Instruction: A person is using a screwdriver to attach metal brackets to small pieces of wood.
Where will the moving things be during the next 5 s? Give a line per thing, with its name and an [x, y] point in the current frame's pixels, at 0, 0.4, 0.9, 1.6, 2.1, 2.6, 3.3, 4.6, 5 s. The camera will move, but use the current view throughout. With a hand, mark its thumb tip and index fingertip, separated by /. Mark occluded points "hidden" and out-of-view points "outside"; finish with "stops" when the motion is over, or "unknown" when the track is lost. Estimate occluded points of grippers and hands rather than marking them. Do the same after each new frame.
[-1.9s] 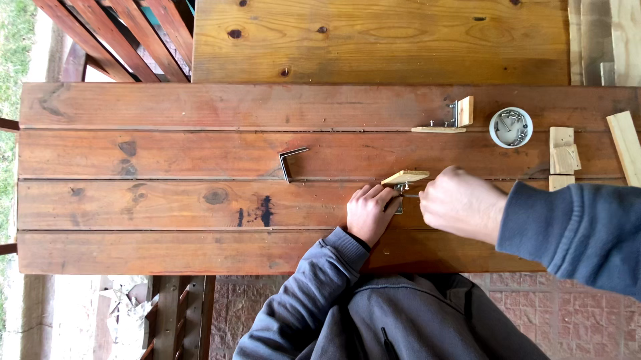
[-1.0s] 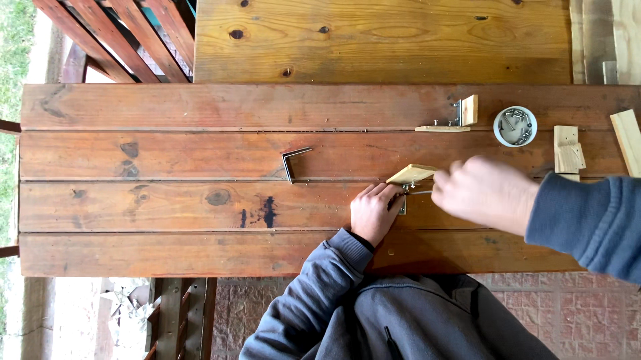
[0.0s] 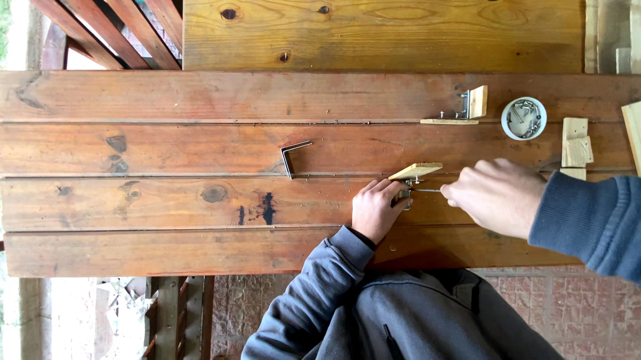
green and black screwdriver: [434, 190] [452, 187] [426, 188] [432, 191] [421, 191] [425, 190] [431, 189] hidden [442, 189]
right hand: [461, 197]/[466, 200] [465, 203]/[454, 186] [460, 180]/[470, 191] [456, 198]/[457, 197] [458, 190]/[453, 197] [444, 205]/[449, 202] [444, 186]/[458, 190] [445, 195]/[449, 201] [453, 187]/[467, 200]

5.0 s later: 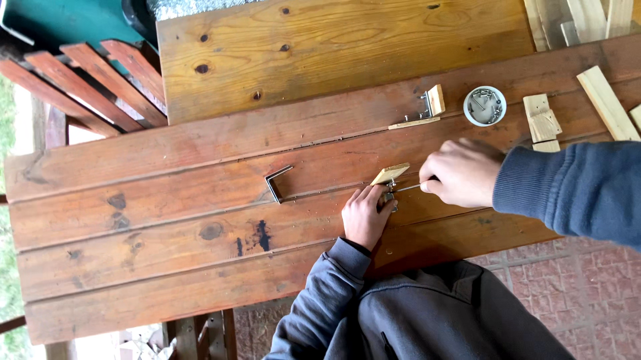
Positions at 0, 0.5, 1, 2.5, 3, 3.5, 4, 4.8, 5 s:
green and black screwdriver: [414, 186] [405, 189] [399, 191] hidden hidden [410, 187] [397, 192] [403, 191] [404, 190]
left hand: [395, 204]/[386, 192] [395, 203]/[387, 191] [395, 205]/[386, 193] [395, 204]/[386, 192] [395, 204]/[387, 191] [394, 204]/[386, 192] [394, 206]/[386, 192] [399, 207]/[384, 192] [388, 219]/[378, 194]
right hand: [423, 182]/[439, 192] [431, 183]/[427, 185] [426, 188]/[438, 196] [415, 190]/[420, 199] [413, 196]/[417, 195] [424, 202]/[429, 183] [423, 191]/[432, 198] [415, 191]/[424, 185] [418, 193]/[427, 185]

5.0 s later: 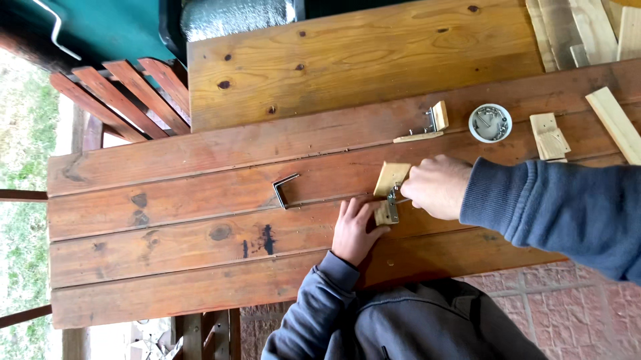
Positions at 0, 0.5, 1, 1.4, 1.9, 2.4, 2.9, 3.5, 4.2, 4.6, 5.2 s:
green and black screwdriver: [403, 200] [418, 201] [413, 202] [406, 203] [404, 201] [396, 193] [400, 195] [400, 195] [400, 195] [402, 197] [492, 212]
left hand: [389, 228]/[379, 204] [394, 227]/[398, 207] [392, 226]/[395, 217] [389, 225]/[400, 215] [390, 226]/[397, 217] [389, 228]/[397, 216] [389, 226]/[397, 216] [386, 222]/[400, 213] stops
right hand: [415, 203]/[425, 196] [424, 203]/[435, 194] [431, 200]/[437, 198] [428, 194]/[430, 199] [431, 195]/[435, 205] [422, 196]/[431, 204] [414, 195]/[432, 204] [421, 205]/[433, 200] [436, 198]/[438, 201] [426, 193]/[447, 202] [497, 216]/[490, 210]

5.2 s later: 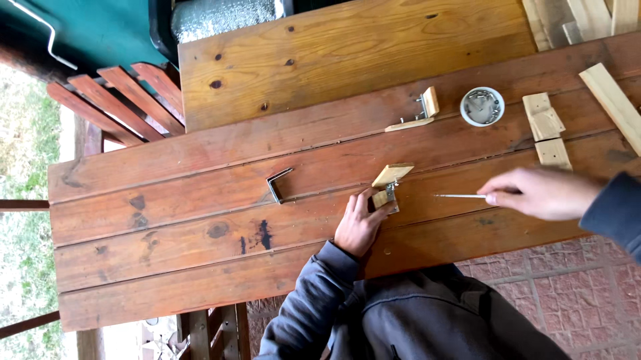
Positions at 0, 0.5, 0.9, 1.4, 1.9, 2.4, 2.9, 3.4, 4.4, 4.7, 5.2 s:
green and black screwdriver: [479, 196] [511, 178] [489, 169] [493, 144] [493, 144] [493, 144] [493, 144] [493, 144] [492, 145] [490, 173] [455, 189]
wood pieces joined by metal bracket: [389, 186] [389, 184] [383, 181] [383, 178] stops
small metal screw: hidden hidden hidden hidden hidden [400, 196] [387, 201] [389, 198] [389, 201] [390, 201] [389, 193]
left hand: [383, 212]/[394, 202] [385, 213]/[394, 200] [384, 207]/[391, 194] [386, 205]/[395, 192] [386, 206]/[392, 191] [382, 208]/[389, 192] [383, 208]/[386, 197] [379, 206]/[383, 197] [392, 203]/[389, 197] stops
right hand: [488, 200]/[481, 194] [508, 190]/[507, 182] [481, 188]/[480, 178] [483, 102]/[483, 101] [462, 113]/[460, 110] [405, 194]/[402, 194] [390, 199]/[390, 195] [390, 197]/[389, 194] [507, 150]/[500, 139] [495, 182]/[489, 159] [447, 191]/[448, 170]

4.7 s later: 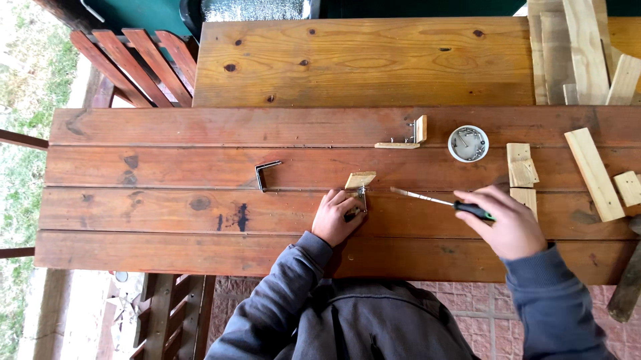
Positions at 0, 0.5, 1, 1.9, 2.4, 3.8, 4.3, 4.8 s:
green and black screwdriver: [447, 203] [400, 207] [387, 211] [379, 211] [379, 211] hidden [354, 206] [365, 209]
right hand: [459, 214]/[458, 193] [409, 212]/[412, 193] [402, 221]/[397, 206] [392, 221]/[384, 211] [393, 222]/[389, 208] [384, 224]/[391, 221] [393, 207]/[396, 211] [406, 218]/[401, 216]

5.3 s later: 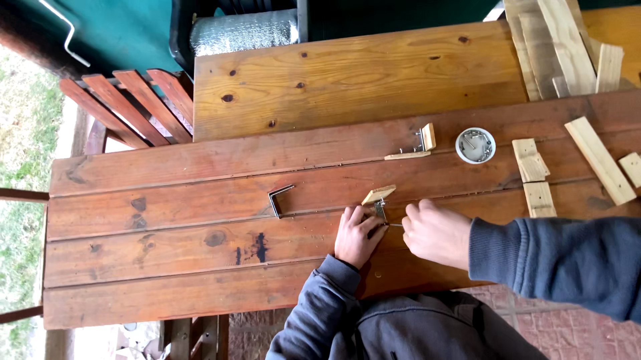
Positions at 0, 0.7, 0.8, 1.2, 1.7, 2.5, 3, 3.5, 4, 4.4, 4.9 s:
green and black screwdriver: [398, 225] [389, 225] [391, 225] [395, 228] [391, 222] [392, 224] [392, 224] [396, 223] [413, 220] [403, 220] [399, 221]
left hand: [387, 227]/[385, 222] [388, 226]/[385, 222] [387, 226]/[386, 222] [388, 226]/[385, 221] [387, 226]/[383, 223] [388, 226]/[386, 220] [388, 227]/[383, 223] [389, 227]/[383, 224] [385, 236]/[374, 211] [386, 228]/[377, 212] [383, 226]/[383, 215]
right hand: [421, 233]/[421, 233] [413, 238]/[420, 238] [412, 244]/[421, 244] [418, 251]/[428, 251] [418, 227]/[424, 231] [420, 230]/[420, 228] [422, 236]/[425, 237] [416, 229]/[423, 235] [418, 229]/[424, 222] [436, 216]/[429, 217] [431, 219]/[420, 219]

